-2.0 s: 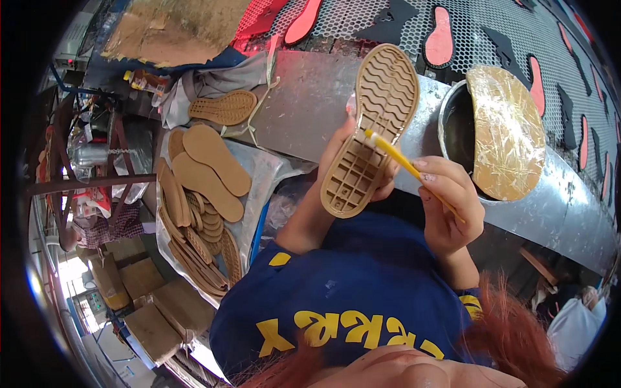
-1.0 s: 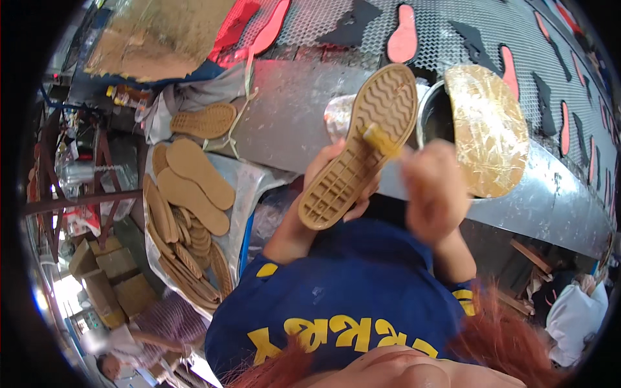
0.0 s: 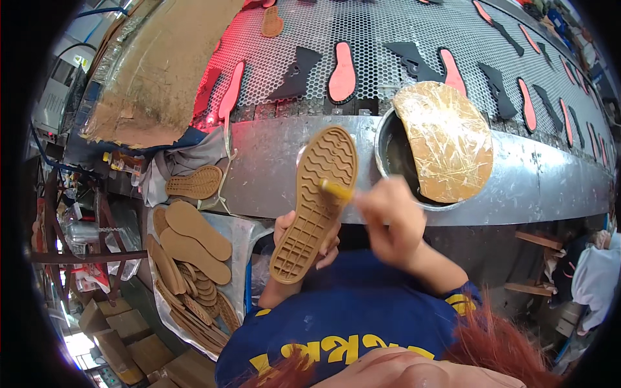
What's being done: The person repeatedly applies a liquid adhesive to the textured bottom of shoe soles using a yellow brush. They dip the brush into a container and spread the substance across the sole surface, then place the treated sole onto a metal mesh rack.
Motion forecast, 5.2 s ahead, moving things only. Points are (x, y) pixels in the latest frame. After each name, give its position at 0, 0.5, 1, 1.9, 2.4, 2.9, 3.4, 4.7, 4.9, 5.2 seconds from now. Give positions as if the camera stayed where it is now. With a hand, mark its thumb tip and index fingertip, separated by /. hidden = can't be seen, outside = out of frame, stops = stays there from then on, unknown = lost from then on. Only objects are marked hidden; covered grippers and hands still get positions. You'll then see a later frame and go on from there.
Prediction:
yellow glue brush: (344, 193) (385, 182) (425, 177) (412, 166) (407, 171) (413, 173) (415, 171) (445, 157) (436, 166) (400, 168)
tan rubber shoe sole: (315, 204) (310, 197) (251, 40) stops
tan rubber shoe sole: (194, 183) (194, 183) (194, 183) (201, 185) (209, 184) (179, 192) (155, 206) (275, 163) (325, 176) (349, 186)
left hand: (288, 209)/(335, 208) (289, 194)/(331, 188) (282, 65)/(294, 63) (238, 179)/(227, 185) (242, 181)/(215, 187) (184, 197)/(167, 198) (165, 203)/(148, 226) (271, 200)/(309, 181) (291, 195)/(342, 187) (310, 203)/(364, 200)
right hand: (367, 207)/(358, 197) (402, 199)/(406, 191) (439, 185)/(441, 175) (421, 167)/(421, 162) (412, 171)/(410, 164) (420, 172)/(421, 167) (424, 174)/(424, 166) (474, 177)/(464, 162) (467, 203)/(457, 179) (418, 221)/(417, 189)

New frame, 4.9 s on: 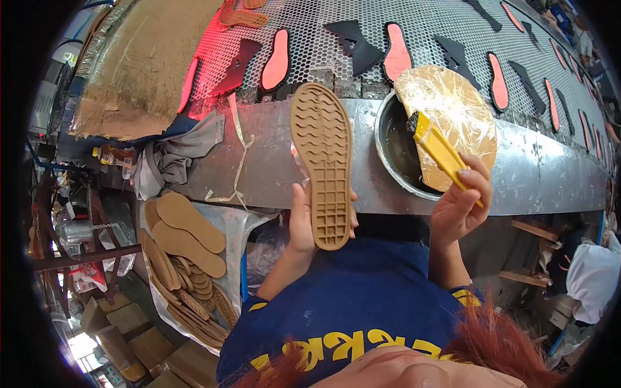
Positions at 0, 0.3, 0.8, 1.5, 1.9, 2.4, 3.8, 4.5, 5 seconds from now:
yellow glue brush: (442, 155) (406, 157) (402, 149) (386, 185) (375, 209) (360, 233) (368, 213) (402, 159) (433, 156)
tan rubber shoe sole: (325, 165) (350, 176) (365, 187) (362, 187) (351, 176) (330, 161) (346, 179) (294, 184) (298, 186)
left hand: (286, 184)/(341, 175) (307, 192)/(364, 188) (320, 208)/(376, 202) (312, 206)/(372, 202) (296, 185)/(358, 186) (288, 163)/(349, 154) (303, 162)/(360, 162) (321, 189)/(270, 144) (326, 199)/(307, 149)
right hand: (474, 197)/(463, 170) (426, 215)/(423, 180) (413, 197)/(416, 169) (413, 207)/(409, 195) (393, 229)/(392, 218) (381, 262)/(383, 248) (400, 194)/(395, 195) (417, 168)/(413, 162) (469, 170)/(458, 159)

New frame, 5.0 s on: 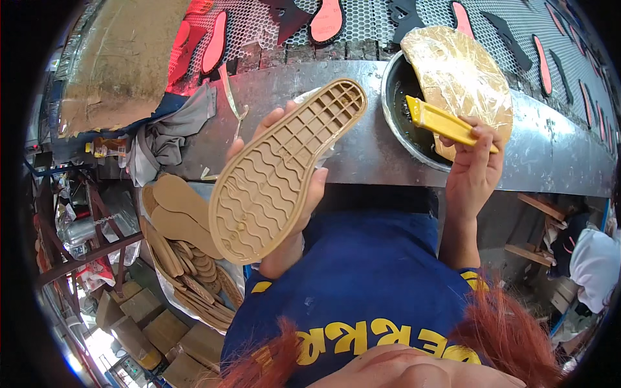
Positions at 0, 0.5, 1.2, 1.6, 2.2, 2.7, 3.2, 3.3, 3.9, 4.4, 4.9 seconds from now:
yellow glue brush: (446, 123) (399, 135) (300, 208) (290, 229) (290, 235) (399, 128) (352, 163) (350, 187) (337, 199) (331, 192) (467, 113)
tan rubber shoe sole: (284, 167) (298, 182) (308, 175) (319, 182) (327, 178) (296, 141) (320, 165) (318, 163) (328, 156) (318, 152) outside
left hand: (327, 173)/(301, 117) (342, 209)/(294, 136) (346, 172)/(294, 115) (357, 200)/(319, 127) (297, 160)/(329, 136) (269, 151)/(312, 112) (280, 139)/(345, 138) (282, 140)/(343, 141) (292, 126)/(343, 116) (281, 126)/(337, 113) outside
right hand: (487, 141)/(474, 129) (398, 192)/(414, 148) (312, 276)/(320, 232) (314, 298)/(310, 257) (335, 302)/(321, 263) (451, 178)/(440, 156) (360, 170)/(348, 160) (360, 185)/(346, 179) (347, 196)/(337, 191) (337, 194)/(327, 188) (477, 121)/(484, 108)

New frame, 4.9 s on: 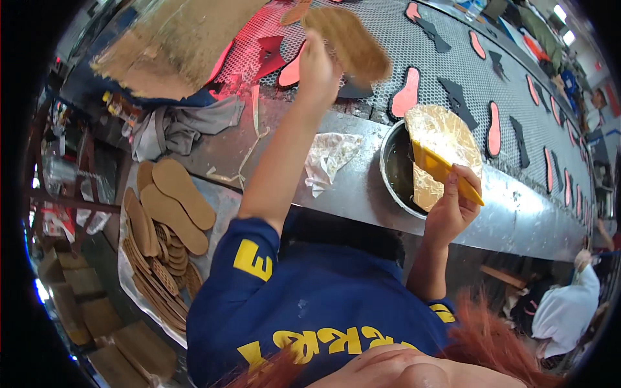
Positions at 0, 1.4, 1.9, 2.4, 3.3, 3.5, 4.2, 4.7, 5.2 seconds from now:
yellow glue brush: (444, 172) (401, 181) (422, 171) (404, 161) (354, 218) (352, 227) (362, 215) (422, 167) (409, 185)
tan rubber shoe sole: (347, 43) (320, 32) stops
tan rubber shoe sole: (184, 193) (242, 144) (351, 167) (367, 178) (353, 164) (349, 159) (350, 171) (330, 157) (301, 177)
knotted beige plastic strap: (252, 147) (264, 150) (304, 167) (313, 178) (309, 177) (356, 189) (306, 173) (339, 193) (363, 194)
left hand: (325, 41)/(346, 43) (235, 173)/(232, 148) (310, 186)/(332, 166) (328, 207)/(346, 183) (296, 167)/(340, 156) (291, 161)/(342, 151) (288, 157)/(344, 155) (292, 161)/(325, 149) (324, 196)/(290, 152)
right hand: (451, 178)/(457, 169) (401, 177)/(399, 172) (428, 191)/(434, 171) (392, 185)/(411, 161) (354, 243)/(358, 217) (354, 249)/(356, 224) (383, 212)/(378, 211) (437, 173)/(436, 166) (419, 183)/(415, 179)

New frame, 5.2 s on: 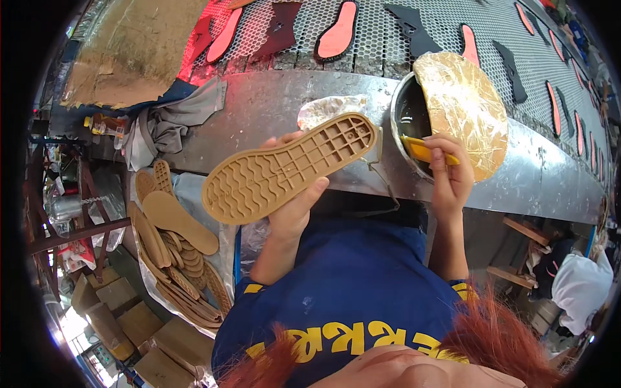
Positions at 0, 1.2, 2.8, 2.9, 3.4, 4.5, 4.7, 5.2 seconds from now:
yellow glue brush: (427, 151) (341, 185) (287, 242) (310, 235) (354, 98) (307, 238) (331, 234) (473, 142)
tan rubber shoe sole: (289, 170) (290, 185) (310, 187) (306, 182) (303, 157) (314, 161) (322, 160) (330, 7)
knotted beige plastic strap: (374, 167) (371, 146) (244, 162) (231, 165) (344, 178) (342, 182) (273, 158) (339, 181)
left hand: (325, 180)/(276, 135) (351, 178)/(298, 143) (361, 202)/(357, 152) (356, 200)/(346, 142) (252, 165)/(322, 138) (276, 146)/(333, 130) (287, 138)/(342, 127) outside
right hand: (439, 148)/(434, 143) (348, 241)/(354, 201) (326, 310)/(322, 276) (338, 293)/(343, 264) (377, 136)/(372, 124) (345, 248)/(328, 251) (352, 232)/(342, 228) (492, 161)/(499, 149)

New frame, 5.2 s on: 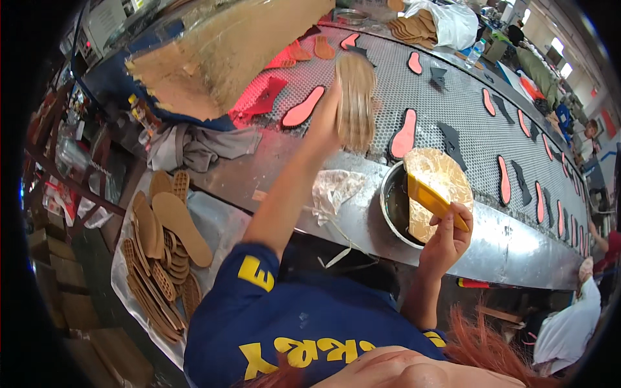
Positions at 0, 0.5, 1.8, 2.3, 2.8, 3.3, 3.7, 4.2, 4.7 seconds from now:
yellow glue brush: (435, 202) (433, 209) (410, 207) (404, 190) (393, 186) (357, 230) (356, 247) (365, 241) (421, 196)
tan rubber shoe sole: (355, 102) (335, 68) (335, 68) (335, 68) (335, 68) hidden hidden hidden hidden
tan rubber shoe sole: (181, 227) (181, 227) (319, 182) (361, 201) (367, 209) (354, 198) (353, 198) (356, 203) (356, 203)
left hand: (336, 87)/(361, 87) (284, 215)/(264, 186) (302, 197)/(320, 182) (328, 209)/(355, 199) (335, 217)/(362, 206) (319, 193)/(353, 188) (316, 184)/(350, 180) (321, 185)/(357, 185) (323, 189)/(354, 189)
right hand: (448, 214)/(453, 206) (449, 218)/(452, 209) (423, 211)/(422, 205) (406, 232)/(409, 212) (395, 218)/(397, 205) (371, 258)/(373, 248) (384, 269)/(380, 261) (403, 233)/(394, 234) (454, 205)/(447, 194)

